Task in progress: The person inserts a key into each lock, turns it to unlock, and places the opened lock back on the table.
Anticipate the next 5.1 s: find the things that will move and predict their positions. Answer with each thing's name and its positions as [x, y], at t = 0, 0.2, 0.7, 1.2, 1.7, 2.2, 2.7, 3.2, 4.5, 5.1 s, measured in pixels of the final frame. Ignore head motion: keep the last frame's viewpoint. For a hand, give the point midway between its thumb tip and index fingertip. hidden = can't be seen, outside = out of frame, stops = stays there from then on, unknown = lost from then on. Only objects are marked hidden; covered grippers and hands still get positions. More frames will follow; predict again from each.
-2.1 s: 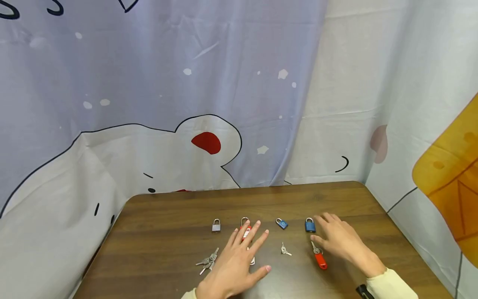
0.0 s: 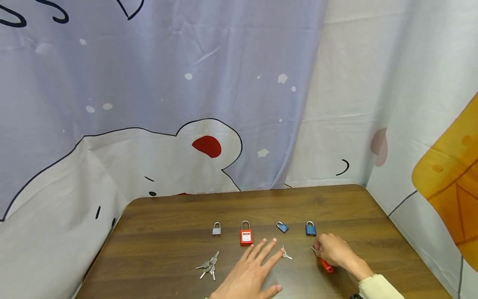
key with red tag: [323, 262] [325, 261] [315, 238] [302, 228] [293, 235] [281, 243] [270, 244] [269, 246] [271, 257] [280, 254]
left hand: [280, 264] [280, 263] [279, 260] [275, 248] [266, 239] [261, 235] [257, 238] [255, 238] [254, 241] [258, 238]
right hand: [316, 249] [317, 247] [309, 233] [295, 222] [285, 227] [272, 235] [266, 240] [262, 240] [261, 248] [271, 249]

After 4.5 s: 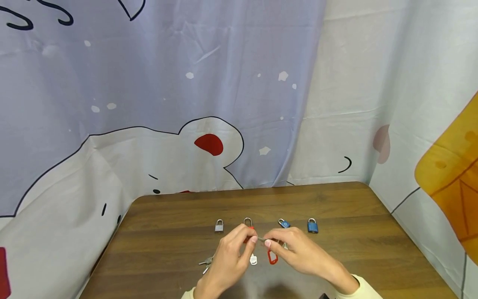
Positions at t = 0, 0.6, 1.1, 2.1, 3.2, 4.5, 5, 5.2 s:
key with red tag: [271, 252] [281, 249] [300, 242] [333, 240] [341, 246] [342, 248] [342, 247] [340, 243]
left hand: [255, 237] [258, 233] [264, 226] [302, 212] [308, 217] [309, 228] [312, 228] [314, 227]
right hand: [261, 243] [272, 244] [289, 236] [325, 235] [332, 240] [333, 243] [333, 241] [333, 239]

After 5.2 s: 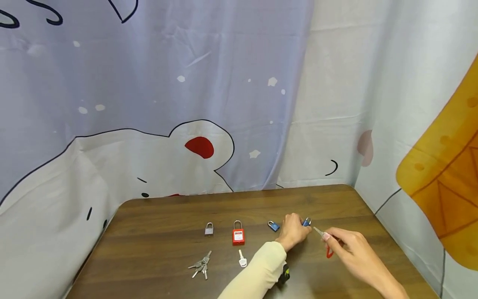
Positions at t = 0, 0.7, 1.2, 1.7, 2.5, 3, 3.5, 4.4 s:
key with red tag: [326, 243] [317, 236] [302, 230] [291, 229] [277, 230] [264, 235] [260, 236] [259, 240]
larger blue padlock: [306, 223] [294, 214] [289, 206] [272, 207] [251, 206] [241, 209] [238, 212] [243, 218]
left hand: [302, 228] [291, 215] [287, 207] [272, 207] [249, 206] [237, 207] [235, 211] [239, 217]
right hand: [319, 239] [311, 232] [296, 226] [283, 223] [270, 223] [258, 230] [253, 231] [251, 231]

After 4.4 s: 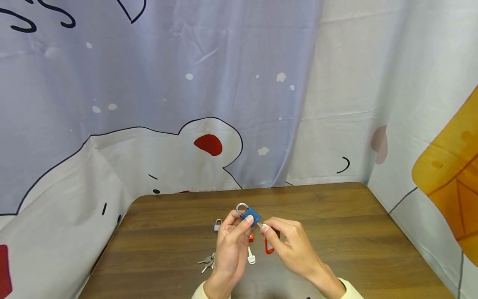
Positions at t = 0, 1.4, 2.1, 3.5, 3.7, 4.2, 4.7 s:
key with red tag: [267, 238] [263, 245] [267, 248] [256, 249] [267, 238] hidden hidden
larger blue padlock: [250, 216] [251, 219] [252, 221] [256, 225] [257, 226] [261, 234] [259, 240]
left hand: [247, 215] [249, 220] [251, 221] [255, 226] [256, 226] [261, 234] [261, 238]
right hand: [259, 229] [256, 234] [256, 237] [268, 222] [267, 221] [263, 229] [262, 234]

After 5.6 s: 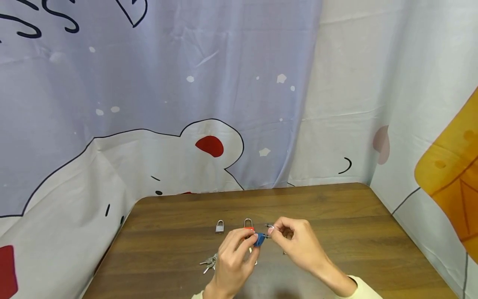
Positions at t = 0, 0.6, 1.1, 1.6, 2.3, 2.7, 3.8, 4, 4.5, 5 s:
key with red tag: hidden hidden [249, 241] [271, 244] [301, 242] [308, 237] [314, 240] stops
larger blue padlock: [261, 238] [258, 238] [261, 230] [271, 226] [301, 221] [308, 218] [309, 220] [308, 220] [307, 222] [310, 224]
left hand: [254, 237] [254, 236] [259, 228] [273, 225] [300, 221] [306, 219] stops
right hand: [267, 232] [269, 235] [288, 218] [299, 218] [309, 228] [310, 235] [314, 239] stops

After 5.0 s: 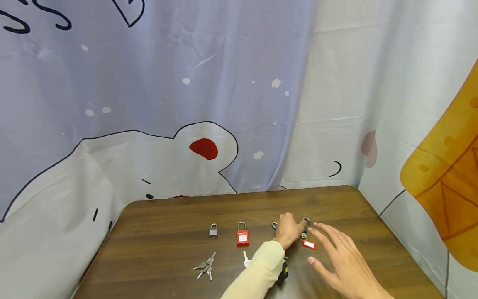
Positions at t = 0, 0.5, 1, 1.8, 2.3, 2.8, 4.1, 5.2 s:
left hand: [298, 224] [298, 217] [289, 212] [261, 216] [253, 220] [247, 225] [246, 239] [245, 242]
right hand: [305, 241] [303, 230] [296, 222] [290, 213] [281, 210] [277, 219] [276, 252] [277, 251]

